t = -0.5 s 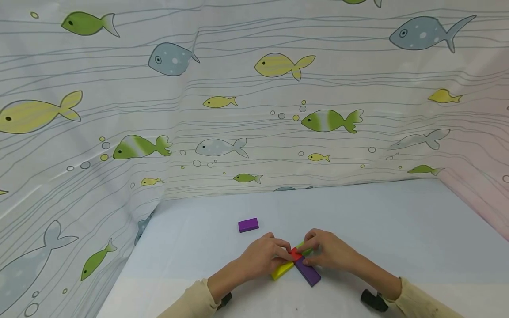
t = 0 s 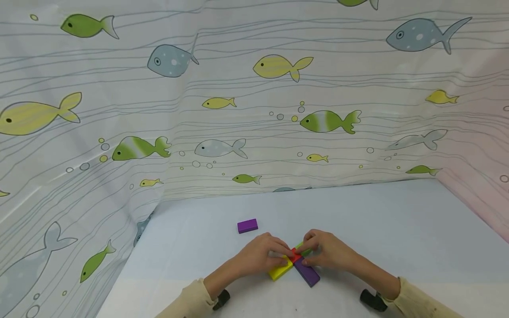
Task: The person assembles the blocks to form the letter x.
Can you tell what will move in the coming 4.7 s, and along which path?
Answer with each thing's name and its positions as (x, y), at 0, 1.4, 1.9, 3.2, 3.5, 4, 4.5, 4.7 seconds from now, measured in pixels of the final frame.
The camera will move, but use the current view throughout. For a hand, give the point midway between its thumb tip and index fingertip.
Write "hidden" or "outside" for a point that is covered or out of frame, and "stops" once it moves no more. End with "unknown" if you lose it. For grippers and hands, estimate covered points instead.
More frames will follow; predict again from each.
purple rectangular block: (247, 226) (247, 226) (247, 225) (251, 229) (256, 232) (266, 238) (272, 243) (274, 245)
left hand: (286, 261) (247, 229) (244, 229) (245, 232) (251, 234) (261, 241) (266, 246) (268, 248)

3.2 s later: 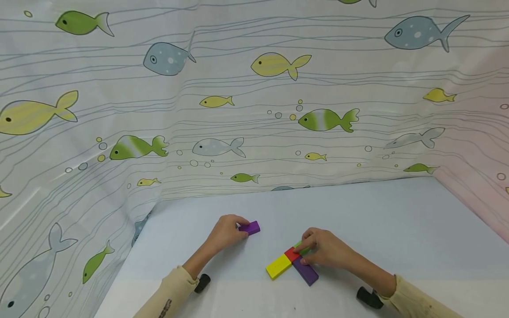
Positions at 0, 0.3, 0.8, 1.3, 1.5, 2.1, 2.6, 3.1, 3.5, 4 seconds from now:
purple rectangular block: (250, 228) (255, 231) (265, 237) (270, 242) (272, 244) (274, 243) (275, 242) (279, 245) stops
left hand: (243, 231) (249, 233) (259, 240) (265, 245) (267, 247) (268, 247) (269, 244) (273, 246) stops

